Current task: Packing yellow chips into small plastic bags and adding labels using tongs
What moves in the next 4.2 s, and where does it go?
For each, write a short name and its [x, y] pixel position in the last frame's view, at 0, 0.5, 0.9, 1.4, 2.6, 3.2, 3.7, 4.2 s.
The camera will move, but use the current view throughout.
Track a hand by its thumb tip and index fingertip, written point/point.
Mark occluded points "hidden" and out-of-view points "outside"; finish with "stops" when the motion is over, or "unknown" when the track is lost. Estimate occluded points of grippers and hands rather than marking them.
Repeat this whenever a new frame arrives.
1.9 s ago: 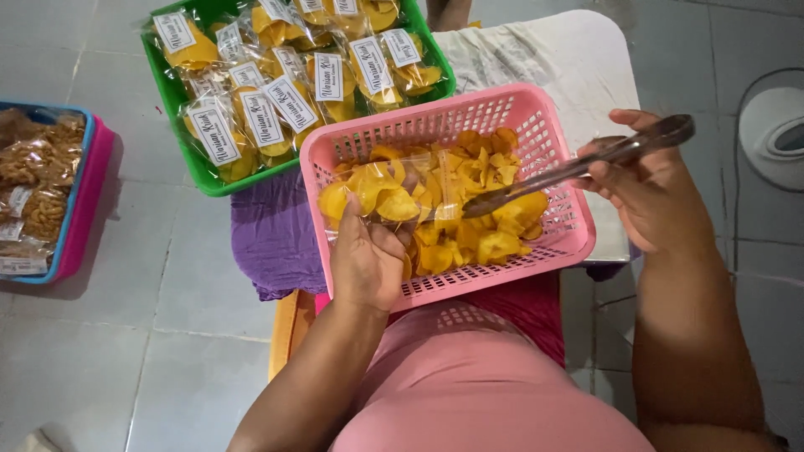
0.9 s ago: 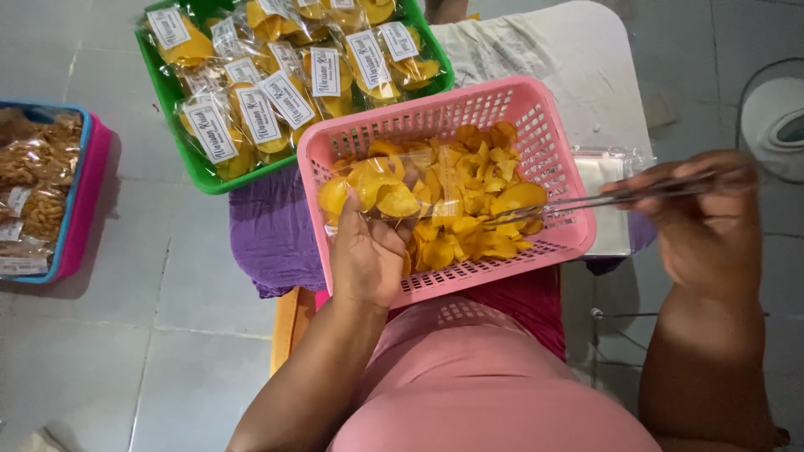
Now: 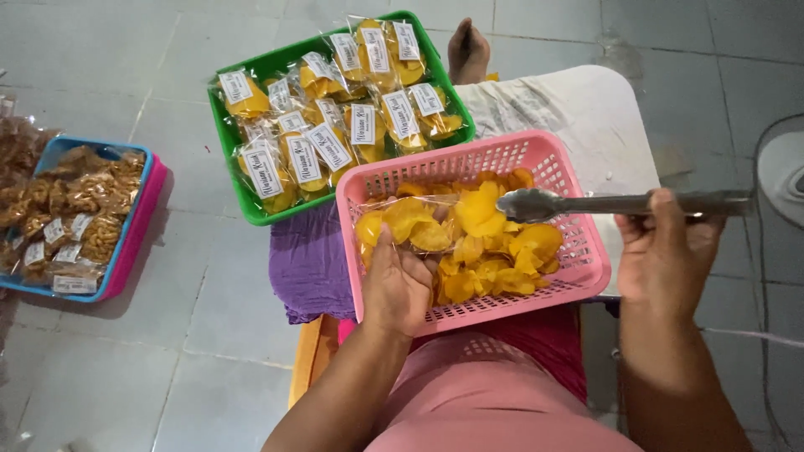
metal tongs: [624, 205] [586, 224] [619, 237] [640, 259] [602, 241] [638, 248] [515, 285] [598, 286]
clear plastic bag of yellow chips: [415, 222] [412, 224] [420, 228] [422, 229] [420, 231] [417, 224] [418, 229] [473, 261]
small clump of yellow chips: [481, 208] [452, 211] [460, 216] [460, 220] hidden hidden hidden hidden
left hand: [382, 230]/[410, 217] [384, 230]/[413, 213] [385, 231]/[412, 221] [391, 230]/[416, 227] [408, 232]/[428, 229] [393, 228]/[406, 226] [393, 236]/[406, 230] [426, 251]/[465, 245]
right hand: [660, 197]/[695, 186] [623, 222]/[627, 216] [656, 237]/[687, 233] [675, 257]/[727, 258] [642, 236]/[672, 217] [669, 263]/[715, 255] [553, 305]/[508, 288] [508, 291]/[516, 273]

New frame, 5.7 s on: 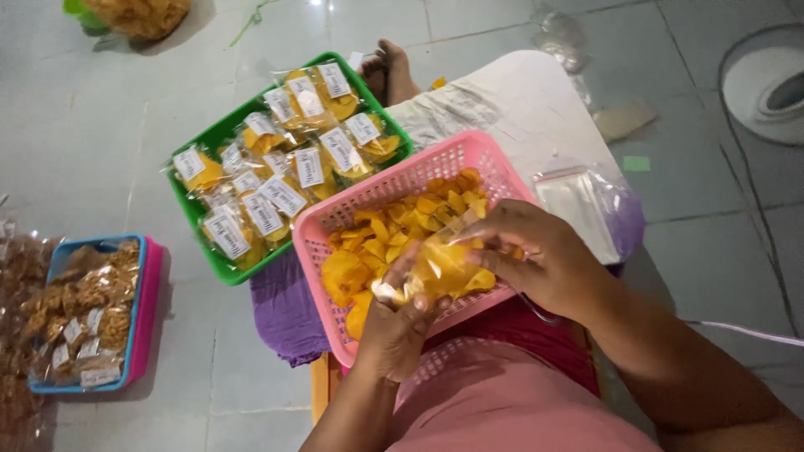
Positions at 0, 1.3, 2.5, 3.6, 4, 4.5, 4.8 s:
clear plastic bag of yellow chips: [433, 264] [411, 249] [411, 251] [415, 255] [426, 244] [435, 245] [433, 247]
white printed paper label: hidden hidden hidden [422, 272] [510, 222] [517, 190] [488, 217]
left hand: [427, 299]/[417, 247] [392, 273]/[401, 253] [395, 276]/[399, 242] [434, 277]/[414, 237] [407, 268]/[401, 235] [411, 272]/[411, 236] [424, 270]/[413, 236]
right hand: [473, 262]/[465, 244] [518, 203]/[519, 199] [545, 206]/[539, 180] [423, 251]/[418, 221] [528, 227]/[538, 195] [537, 191]/[545, 174] [500, 213]/[510, 198]

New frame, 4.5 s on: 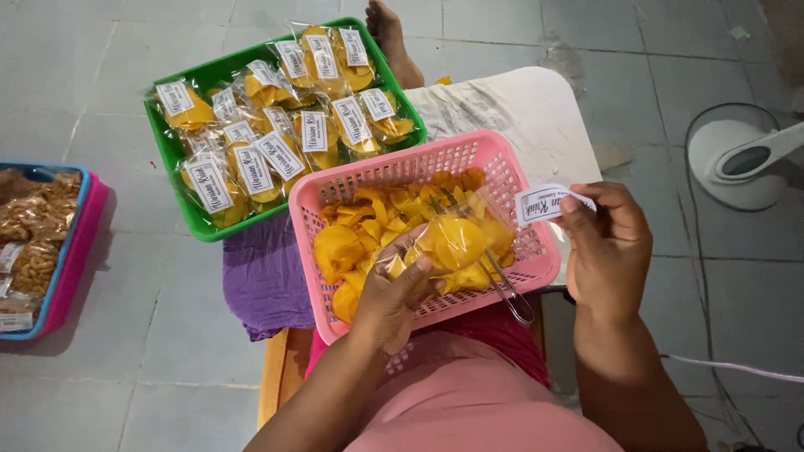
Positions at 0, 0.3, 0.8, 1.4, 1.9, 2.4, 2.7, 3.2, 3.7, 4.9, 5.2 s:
white printed paper label: [549, 203] [516, 223] [524, 267] [538, 209] [550, 225] [529, 216] [523, 226] [535, 224] [525, 237] [511, 239] [501, 238]
left hand: [425, 265]/[423, 229] [441, 265]/[428, 230] [446, 267]/[432, 229] [435, 273]/[430, 235] [435, 273]/[430, 234] [441, 267]/[430, 230] stops
right hand: [569, 208]/[580, 193] [528, 222]/[542, 209] [525, 267]/[522, 238] [550, 217]/[559, 196] [546, 236]/[555, 191] [527, 217]/[539, 199] [525, 229]/[531, 205] [527, 244]/[534, 201] [524, 247]/[529, 212] [519, 245]/[525, 202] [525, 241]/[529, 203]

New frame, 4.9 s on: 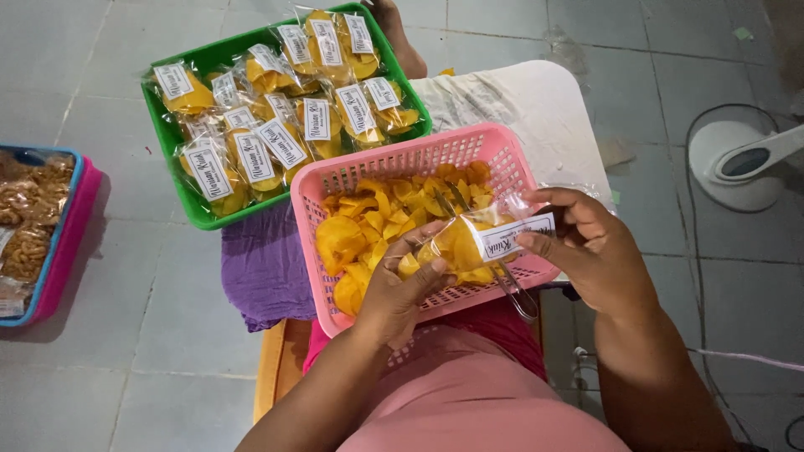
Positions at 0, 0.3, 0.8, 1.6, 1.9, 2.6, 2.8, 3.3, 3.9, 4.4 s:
clear plastic bag of yellow chips: [462, 242] [462, 241] [462, 245] [464, 247] [465, 249] [460, 245] [456, 243] [450, 236] [438, 235] [427, 233]
white printed paper label: [516, 236] [506, 235] [505, 241] [505, 247] [509, 249] [495, 247] [497, 248] [482, 250] [465, 259] [452, 253]
left hand: [446, 261]/[437, 227] [444, 265]/[433, 230] [446, 262]/[434, 232] [451, 264]/[436, 231] [453, 263]/[431, 224] [451, 261]/[426, 233] [452, 257]/[428, 230] [435, 249]/[413, 226] [429, 249]/[423, 230] [439, 242]/[442, 267]
right hand: [524, 242]/[532, 199] [529, 238]/[535, 200] [522, 240]/[537, 186] [524, 261]/[533, 201] [514, 259]/[526, 202] [502, 256]/[515, 204] [504, 261]/[524, 200] [493, 262]/[519, 201] [481, 268]/[499, 216] [476, 270]/[485, 227]

